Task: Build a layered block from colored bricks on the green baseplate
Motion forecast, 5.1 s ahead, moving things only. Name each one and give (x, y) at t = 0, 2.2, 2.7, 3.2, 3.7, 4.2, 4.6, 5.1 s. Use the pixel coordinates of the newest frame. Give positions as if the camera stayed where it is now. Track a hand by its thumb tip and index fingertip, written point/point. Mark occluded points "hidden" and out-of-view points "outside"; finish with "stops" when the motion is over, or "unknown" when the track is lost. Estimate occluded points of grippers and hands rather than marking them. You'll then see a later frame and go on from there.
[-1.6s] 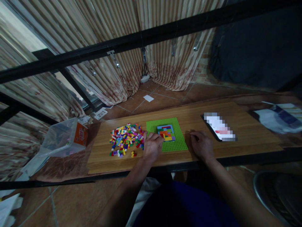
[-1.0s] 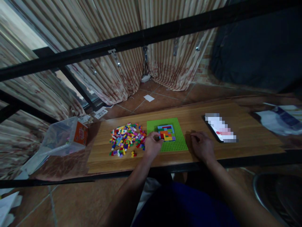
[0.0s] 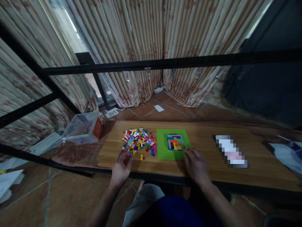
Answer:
green baseplate with layered brick block: (174, 144) (174, 144) (174, 144) (174, 144) (178, 145) (191, 147) (203, 147) (195, 145)
left hand: (132, 159)/(131, 154) (120, 145)/(115, 141) (118, 136)/(116, 133) (121, 134)/(120, 132) stops

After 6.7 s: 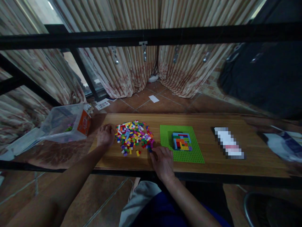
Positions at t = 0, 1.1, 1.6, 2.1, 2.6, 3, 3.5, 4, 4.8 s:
small yellow brick: (138, 153) (138, 153) (137, 153) (140, 148) hidden hidden hidden hidden hidden
small white brick: hidden hidden hidden hidden hidden hidden hidden (140, 132) (142, 151)
left hand: (112, 130)/(112, 126) (112, 130)/(112, 127) (112, 130)/(112, 127) (112, 130)/(113, 128) (112, 130)/(113, 128) (112, 130)/(113, 128) (112, 131)/(112, 128) (107, 128)/(106, 124) (143, 153)/(144, 148)
right hand: (152, 153)/(152, 150) (138, 155)/(137, 155) (137, 156)/(135, 155) (142, 149)/(138, 149) (141, 146)/(137, 150) (141, 143)/(137, 144) (132, 128)/(133, 126) (137, 134)/(136, 132) (151, 153)/(148, 152)

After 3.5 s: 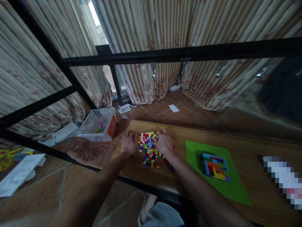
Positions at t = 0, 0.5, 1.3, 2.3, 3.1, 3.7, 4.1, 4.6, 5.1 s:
small yellow brick: hidden hidden hidden (184, 185) (168, 171) (163, 163) (167, 167) (169, 167) hidden
small white brick: hidden (165, 145) (171, 169) hidden hidden hidden hidden hidden hidden
left hand: (135, 137)/(135, 133) (132, 134)/(131, 130) (173, 172)/(173, 165) (195, 190)/(189, 195) (173, 174)/(169, 175) (167, 166)/(162, 164) (172, 170)/(168, 170) (170, 169)/(169, 168) (163, 164)/(164, 157)
right hand: (155, 137)/(156, 136) (162, 146)/(161, 144) (182, 175)/(177, 171) (190, 182)/(186, 191) (179, 155)/(177, 160) (178, 151)/(174, 152) (169, 166)/(167, 169) (173, 165)/(170, 167) (178, 157)/(173, 152)

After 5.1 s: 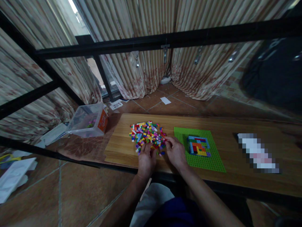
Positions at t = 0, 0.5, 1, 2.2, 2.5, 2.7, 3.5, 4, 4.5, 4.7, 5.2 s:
small orange brick: hidden (164, 135) (178, 141) (205, 147) (207, 147) (220, 153) (206, 149) (203, 147) (208, 153) stops
left hand: (154, 150)/(154, 144) (157, 153)/(157, 147) (158, 153)/(158, 148) (159, 153)/(159, 150) stops
right hand: (167, 142)/(162, 139) (165, 137)/(164, 138) (179, 143)/(176, 140) (210, 150)/(209, 147) (214, 150)/(211, 148) (221, 155)/(219, 151) (210, 152)/(208, 150) (208, 152)/(206, 150) (208, 153)/(207, 150) (211, 155)/(211, 150) (177, 155)/(172, 152)

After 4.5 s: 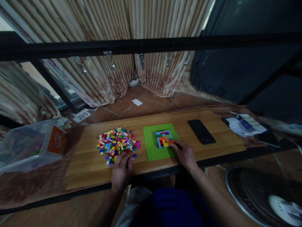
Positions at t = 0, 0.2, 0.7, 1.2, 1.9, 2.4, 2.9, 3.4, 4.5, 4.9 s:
small pink brick: (138, 147) (138, 147) (138, 147) (137, 146) (145, 152) (169, 145) (169, 137) stops
right hand: (171, 145)/(171, 142) (173, 146)/(174, 140) (146, 155)/(142, 154) (139, 149)/(135, 148) (146, 151)/(144, 150) (170, 144)/(168, 144) (170, 138)/(168, 140) stops

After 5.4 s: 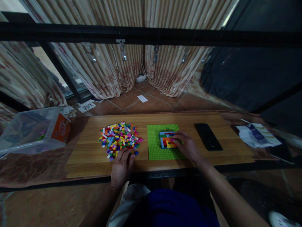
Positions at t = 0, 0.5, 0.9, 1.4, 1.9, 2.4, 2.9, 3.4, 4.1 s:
small magenta brick: (140, 141) (140, 141) (140, 141) (140, 141) (140, 141) (140, 141) (140, 142) (164, 146) (177, 141)
right hand: (174, 139)/(171, 139) (173, 138)/(171, 142) (175, 137)/(174, 137) (172, 137)/(174, 136) (172, 137)/(174, 137) (146, 143)/(143, 143) (141, 142)/(140, 144) (166, 147)/(165, 146) (179, 141)/(177, 141)

